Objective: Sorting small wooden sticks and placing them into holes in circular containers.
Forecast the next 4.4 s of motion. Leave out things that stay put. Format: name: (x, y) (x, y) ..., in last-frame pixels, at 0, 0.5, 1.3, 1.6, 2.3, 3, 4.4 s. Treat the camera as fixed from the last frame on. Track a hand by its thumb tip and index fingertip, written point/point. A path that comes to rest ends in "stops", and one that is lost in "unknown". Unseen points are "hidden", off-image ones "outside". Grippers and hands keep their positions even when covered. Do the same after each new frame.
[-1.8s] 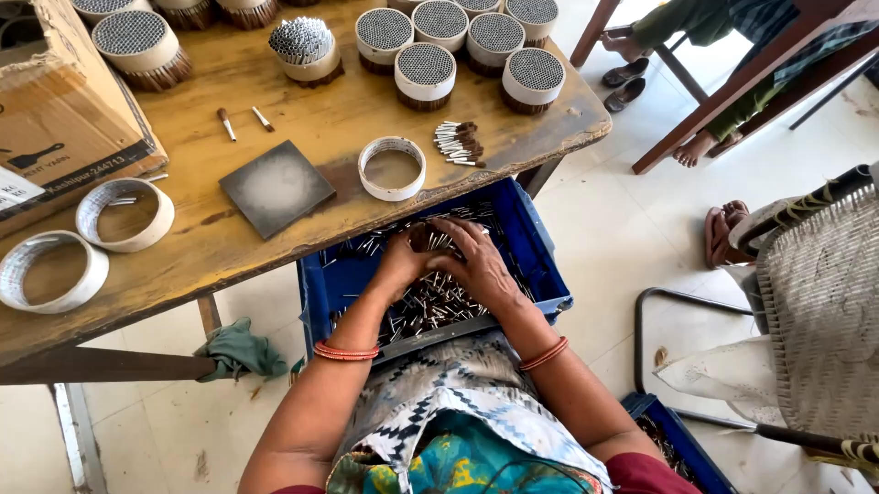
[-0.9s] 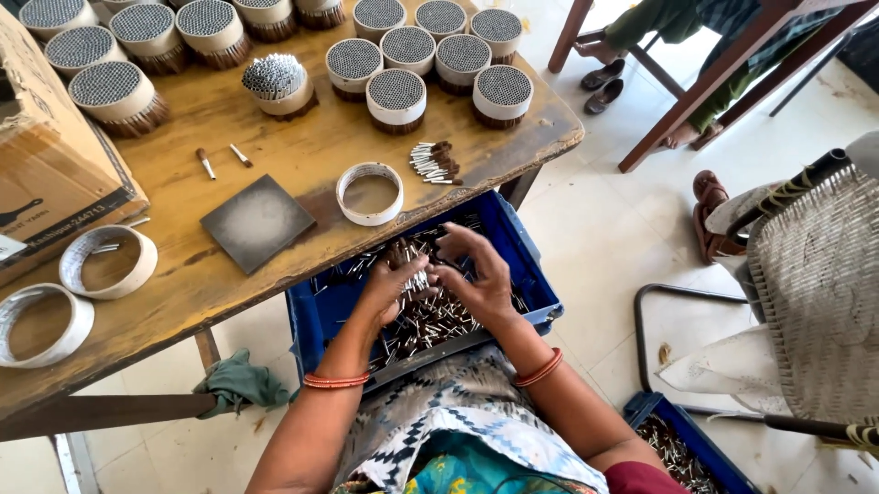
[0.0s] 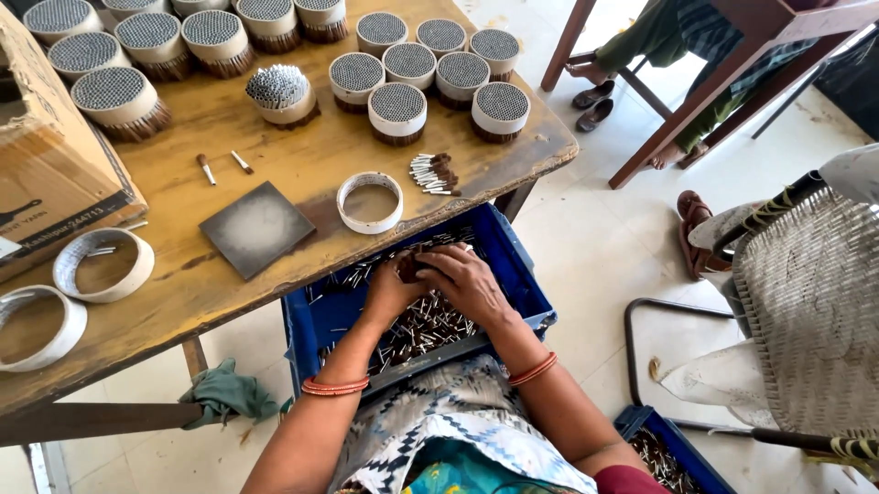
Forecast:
left hand: (434, 282)/(427, 257) (414, 256)/(415, 253) (422, 259)/(428, 257) (422, 261)/(424, 254) (431, 276)/(427, 254) (418, 256)/(419, 249) (429, 273)/(426, 267)
right hand: (424, 275)/(422, 256) (423, 282)/(415, 271) (449, 250)/(459, 220) (443, 257)/(447, 232) (409, 301)/(415, 242) (422, 278)/(426, 265) (414, 320)/(434, 325)

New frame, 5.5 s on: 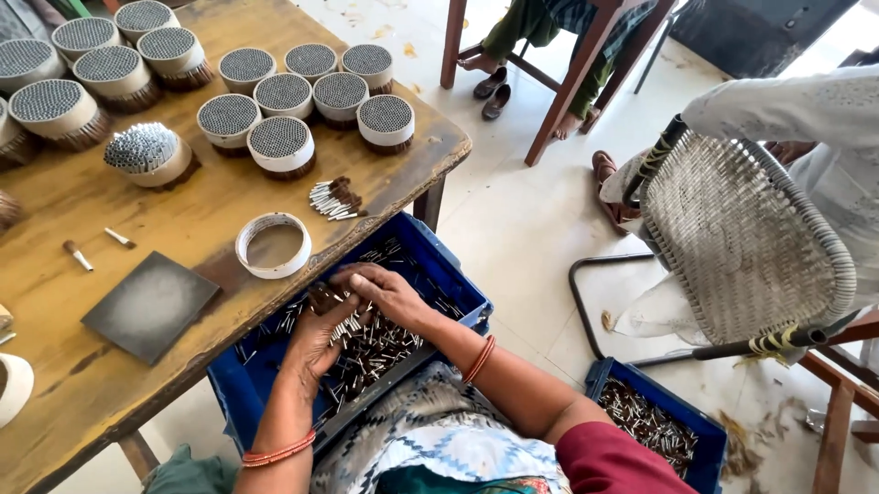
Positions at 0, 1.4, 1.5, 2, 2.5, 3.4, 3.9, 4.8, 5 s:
bundle of small brown-bristled brush heads: (338, 310) (332, 300) (325, 298) (334, 308) (336, 304) (335, 302) (334, 310) (363, 300) (368, 304)
left hand: (352, 302)/(353, 283) (341, 290)/(341, 281) (339, 288)/(335, 282) (355, 303)/(357, 300) (350, 298)/(350, 292) (341, 286)/(347, 286) (343, 293)/(343, 284) (378, 311)/(358, 269) (382, 317)/(362, 265)
right hand: (353, 281)/(336, 280) (350, 291)/(353, 280) (345, 310)/(344, 294) (377, 190)/(394, 193) (340, 276)/(358, 267) (359, 340)/(335, 332) (352, 338)/(346, 310) (358, 299)/(353, 290) (367, 287)/(364, 283)

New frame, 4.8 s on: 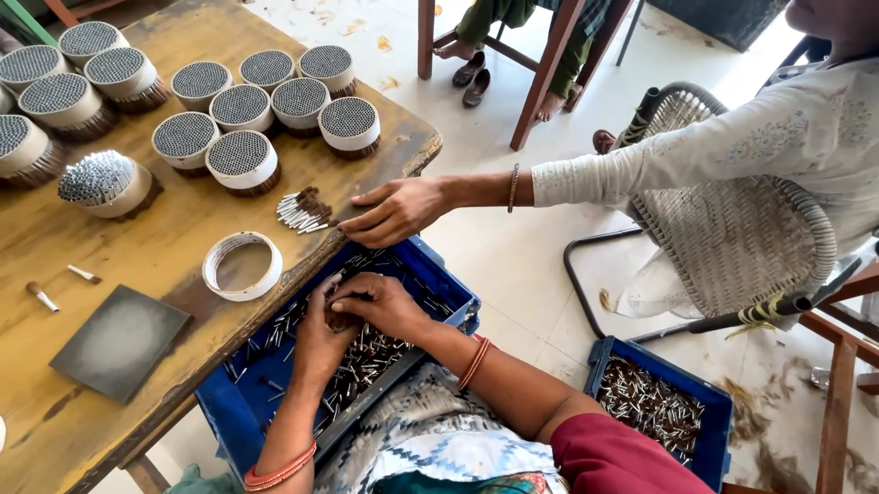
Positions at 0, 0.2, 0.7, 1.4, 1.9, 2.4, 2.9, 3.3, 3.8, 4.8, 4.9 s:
bundle of small brown-bristled brush heads: (342, 310) (348, 313) (336, 306) (341, 306) (318, 313) (323, 311) (322, 328) (327, 329) stops
left hand: (359, 320)/(336, 278) (364, 325)/(339, 274) (360, 311)/(343, 279) (364, 319)/(344, 286) (332, 298)/(332, 293) (348, 320)/(345, 310) (337, 313)/(332, 296) (364, 330)/(366, 315) (328, 302)/(329, 297) (357, 325)/(360, 305) (357, 319)/(361, 300)
right hand: (334, 310)/(329, 301) (345, 296)/(342, 293) (351, 282)/(347, 278) (348, 293)/(343, 289) (334, 311)/(328, 300) (341, 312)/(337, 299) (326, 363)/(305, 306) (341, 362)/(305, 321) (329, 355)/(317, 350) (342, 353)/(308, 305) (338, 359)/(305, 297)

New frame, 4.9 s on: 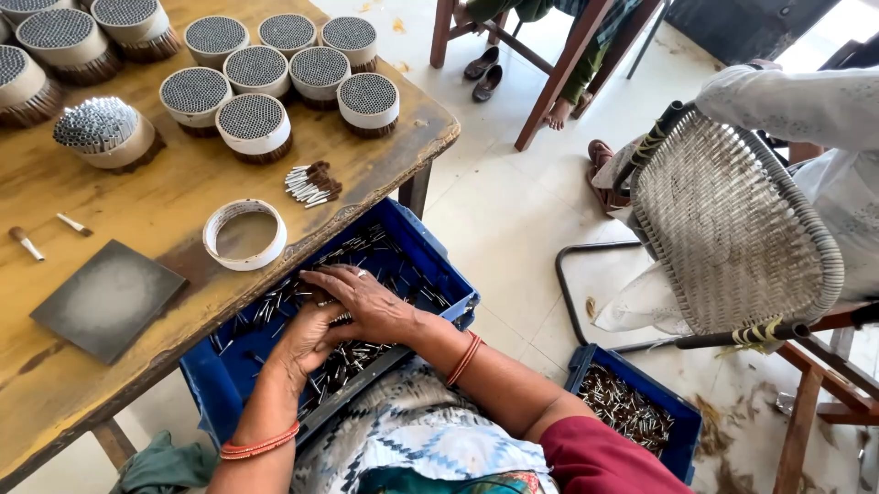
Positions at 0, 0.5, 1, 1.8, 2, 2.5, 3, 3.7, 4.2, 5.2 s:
bundle of small brown-bristled brush heads: (324, 303) (318, 308) (319, 289) (316, 287) (321, 289) (316, 284) (348, 310) (236, 225) (209, 207) (209, 207)
left hand: (350, 302)/(355, 283) (345, 313)/(350, 294) (342, 293)/(330, 279) (334, 284)/(332, 272) (324, 277)/(323, 269) (337, 296)/(328, 281) (381, 322)/(314, 248) (395, 353)/(397, 343) (378, 353)/(373, 335) (297, 281)/(254, 266)
right hand: (328, 340)/(302, 272) (324, 342)/(297, 286) (336, 320)/(309, 269) (339, 272)/(337, 262) (319, 309)/(312, 275) (336, 321)/(323, 268) (330, 300)/(344, 292) (193, 232)/(199, 220) (177, 232)/(180, 198) (345, 284)/(319, 265)

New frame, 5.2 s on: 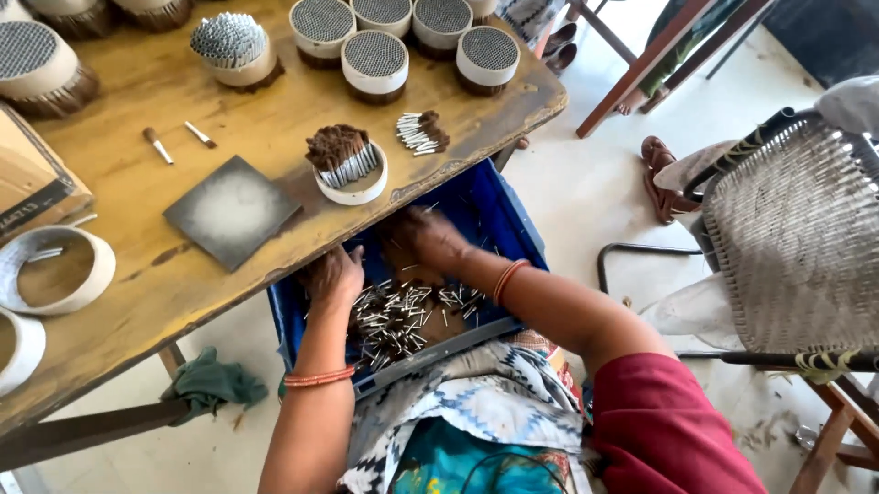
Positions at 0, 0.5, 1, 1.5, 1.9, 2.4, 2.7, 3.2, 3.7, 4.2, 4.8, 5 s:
blue plastic crate of loose brush heads: (405, 277) (405, 277) (405, 277) (405, 277) (445, 270) (473, 257) (490, 265) (496, 256) (490, 252) (483, 258) (457, 254) (446, 244)
left hand: (356, 247)/(315, 228) (365, 302)/(319, 283) (344, 271)/(327, 271) (350, 258)/(309, 242) (415, 277)/(378, 254) (381, 310)/(353, 270) (395, 317)/(362, 275) (403, 317)/(368, 275) (402, 309)/(366, 266) (407, 306)/(370, 260) (393, 303)/(356, 261) (394, 301)/(358, 259)
right hand: (402, 255)/(380, 233) (421, 280)/(408, 251) (394, 331)/(366, 329) (427, 362)/(402, 327) (486, 344)/(458, 334) (479, 216)/(506, 189) (388, 269)/(404, 230) (430, 225)/(448, 206) (373, 246)/(386, 225) (415, 316)/(416, 306) (400, 298)/(400, 290) (401, 291)/(399, 269)

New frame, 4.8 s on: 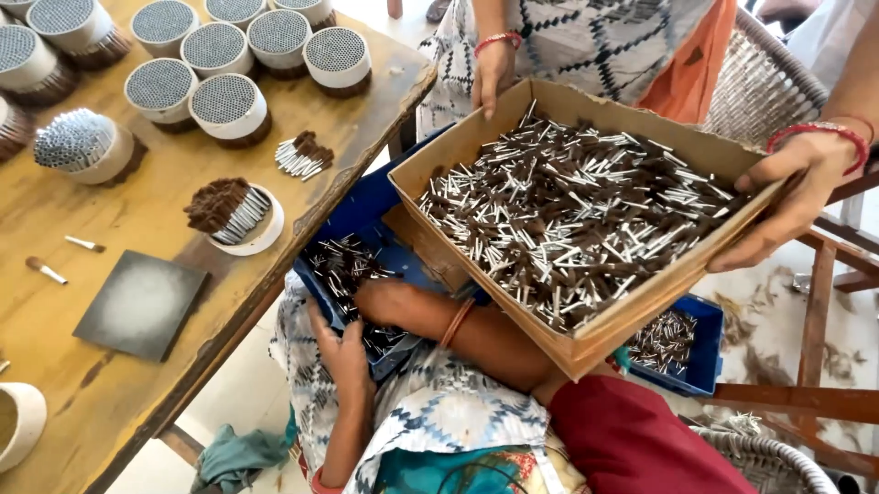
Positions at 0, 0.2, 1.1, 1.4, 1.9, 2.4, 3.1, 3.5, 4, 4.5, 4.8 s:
blue plastic crate of loose brush heads: (405, 258) (392, 251) (416, 235) (423, 245) (423, 266) (424, 270) (418, 274) (416, 275) (421, 269) stops
left hand: (358, 324)/(311, 294) (358, 321)/(312, 292) (346, 308)/(303, 293) (348, 310)/(303, 294) (345, 313)/(308, 295) (347, 314)/(310, 294) (347, 314)/(312, 295) (349, 314)/(310, 292) (351, 314)/(309, 290) (359, 323)/(312, 298) (358, 325)/(312, 298)
right hand: (373, 313)/(371, 306) (367, 308)/(359, 287) (351, 379)/(338, 320) (351, 380)/(336, 322) (353, 378)/(334, 321) (350, 377)/(333, 320) (349, 378)/(334, 320) (349, 377)/(334, 319) (352, 370)/(338, 308) (390, 291)/(358, 260) (361, 271)/(336, 243)

